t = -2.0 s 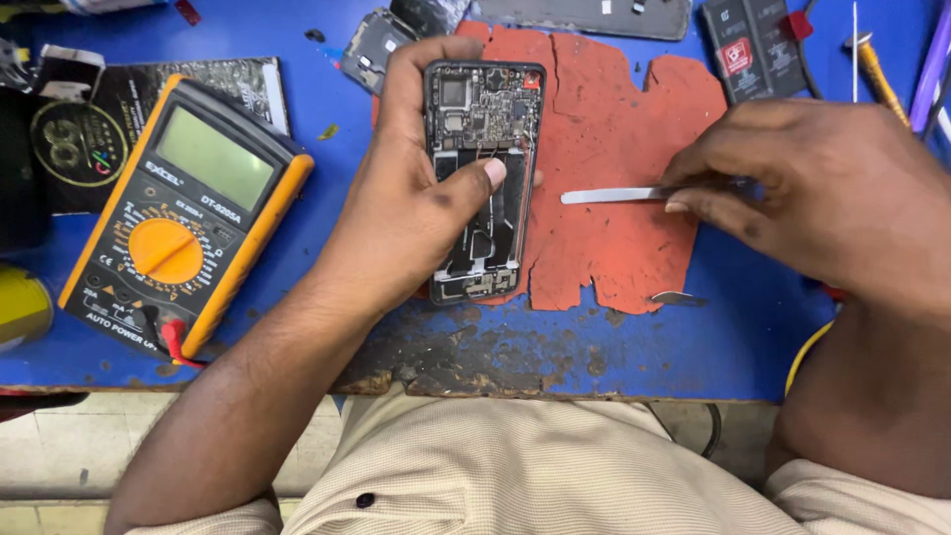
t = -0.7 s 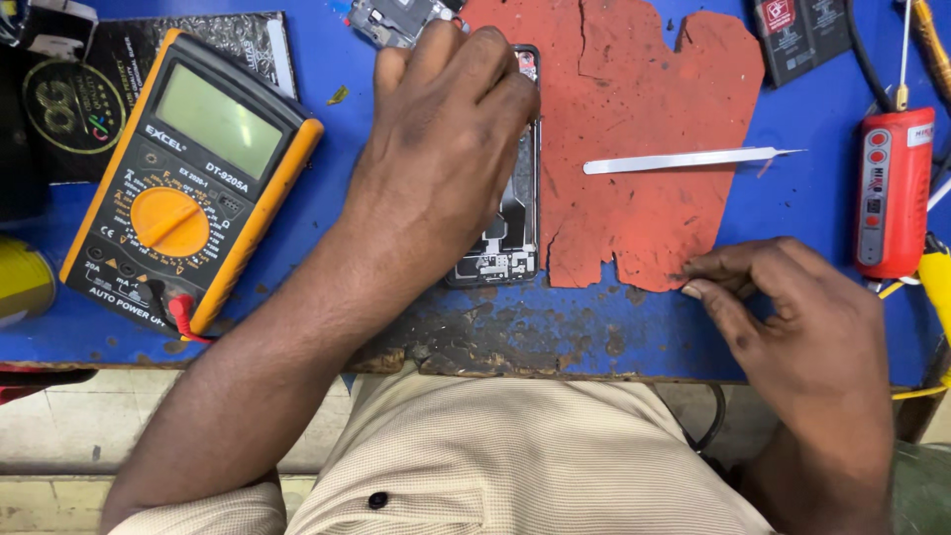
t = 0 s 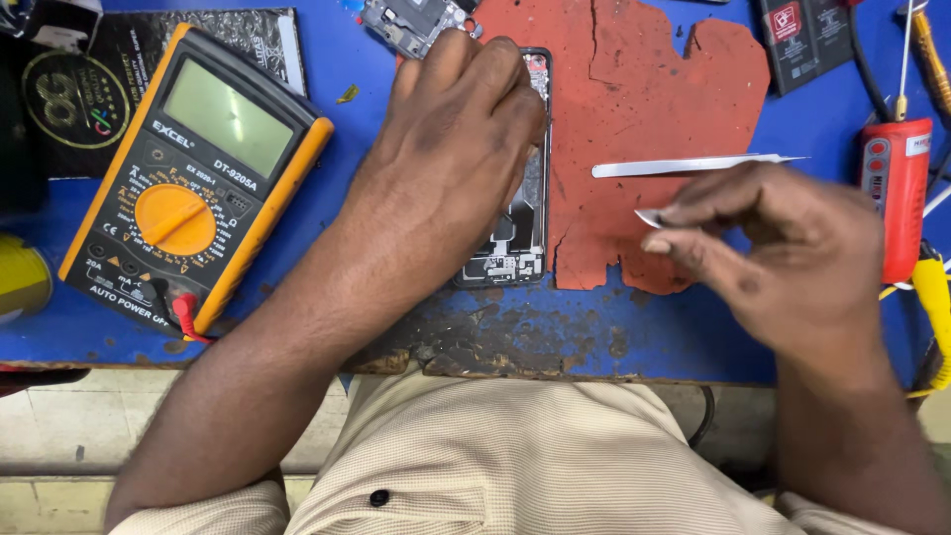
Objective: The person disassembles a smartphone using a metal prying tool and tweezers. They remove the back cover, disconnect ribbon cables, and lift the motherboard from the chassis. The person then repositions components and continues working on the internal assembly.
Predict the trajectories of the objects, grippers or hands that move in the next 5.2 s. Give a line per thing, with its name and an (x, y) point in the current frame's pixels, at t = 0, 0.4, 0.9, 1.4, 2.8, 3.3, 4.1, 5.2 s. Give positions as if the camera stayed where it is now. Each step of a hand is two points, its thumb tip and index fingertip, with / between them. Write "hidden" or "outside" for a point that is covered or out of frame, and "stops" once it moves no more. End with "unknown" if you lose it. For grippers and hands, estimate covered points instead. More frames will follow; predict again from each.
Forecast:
opened smartphone chassis: (508, 172) (513, 179) (515, 178) (511, 175) (499, 162) (498, 167) (503, 168) (490, 165)
small scalpel blade: (657, 220) (585, 147) (550, 144) (549, 140) (638, 203) (536, 143) hidden (627, 224)
left hand: (524, 149)/(526, 126) (514, 143)/(513, 123) (518, 147)/(519, 114) (525, 142)/(524, 127) (513, 145)/(515, 109) (509, 138)/(511, 102) (506, 141)/(505, 102) (433, 40)/(435, 13)
right hand: (663, 222)/(682, 206) (606, 148)/(606, 148) (578, 158)/(570, 145) (590, 175)/(563, 150) (665, 205)/(655, 198) (572, 147)/(558, 135) (569, 149)/(551, 125) (649, 248)/(649, 241)

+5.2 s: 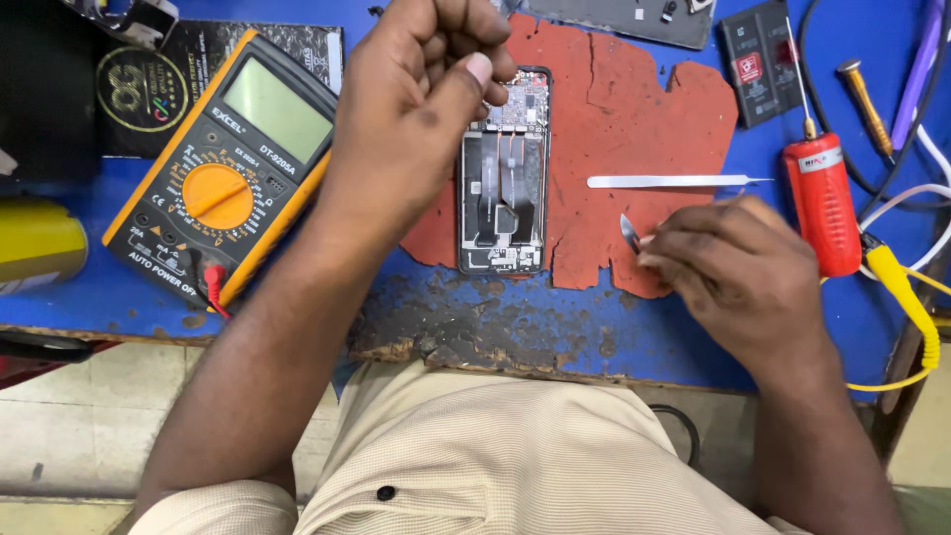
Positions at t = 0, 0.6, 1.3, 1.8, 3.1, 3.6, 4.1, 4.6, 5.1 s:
opened smartphone chassis: (504, 171) (504, 171) (504, 171) (547, 199) (567, 204) stops
silver metal tweezers: (676, 181) (691, 188) (808, 127) (794, 101) (700, 121) (683, 124) (752, 107) (815, 92) (906, 60)
small scalpel blade: (633, 236) (651, 245) stops
black phone battery with red labels: (762, 62) (762, 62) (762, 62) (762, 62) (762, 62) (762, 62) (762, 62) (820, 58) (890, 54)
left hand: (490, 51)/(495, 27) (372, 223)/(368, 197) (470, 201)/(550, 150) (505, 223)/(569, 109) (555, 263)/(542, 133) (557, 267)/(548, 128) (534, 261)/(555, 136) (538, 250)/(568, 133) (555, 237)/(572, 117)
right hand: (654, 257)/(656, 249) (700, 203)/(718, 192) (766, 169)/(790, 126) (705, 117)/(751, 100) (600, 145)/(656, 129) (594, 140)/(640, 130) (882, 73)/(868, 77) (757, 129)/(842, 71) (918, 110)/(919, 59)

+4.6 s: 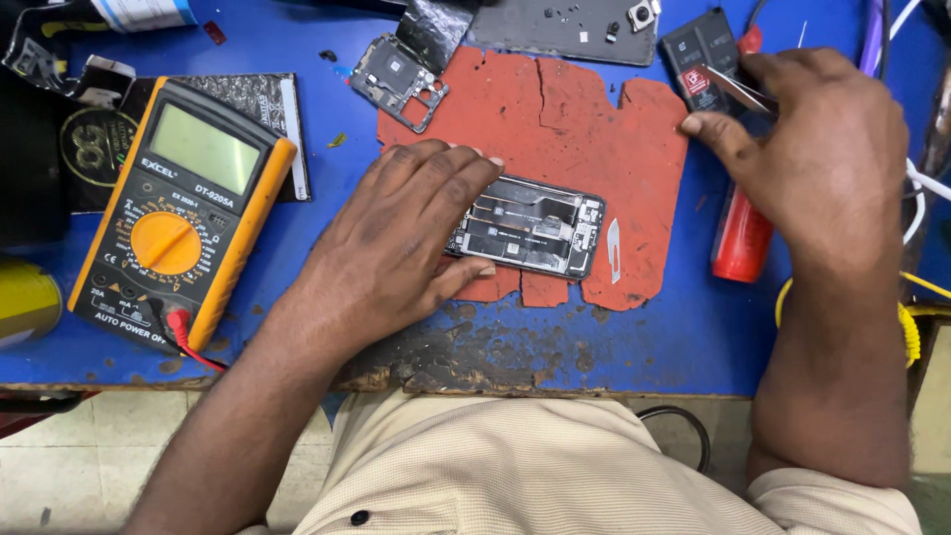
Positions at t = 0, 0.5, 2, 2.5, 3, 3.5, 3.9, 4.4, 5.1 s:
opened smartphone chassis: (505, 220) (502, 223) (508, 219) (508, 219) (508, 219) (478, 215) (482, 214) (493, 218) (499, 212)
silver metal tweezers: (739, 89) (815, 49) (658, 146) (655, 155) stops
black phone battery with red labels: (710, 65) (770, 54) (732, 504) (686, 506) (597, 418) (502, 217) (496, 218) (505, 216) (517, 211)
left hand: (486, 271)/(491, 161) (493, 257)/(484, 148) outside outside (546, 409)/(591, 380) (450, 253)/(448, 157) (449, 255)/(454, 169) (452, 275)/(479, 237) (456, 270)/(481, 228)
right hand: (685, 131)/(752, 69) (829, 97)/(818, 51) (662, 152)/(691, 126) (647, 161)/(673, 144) (653, 433)/(606, 356) (537, 283)/(537, 198) (529, 286)/(528, 201) (539, 277)/(525, 231) (543, 281)/(525, 241)

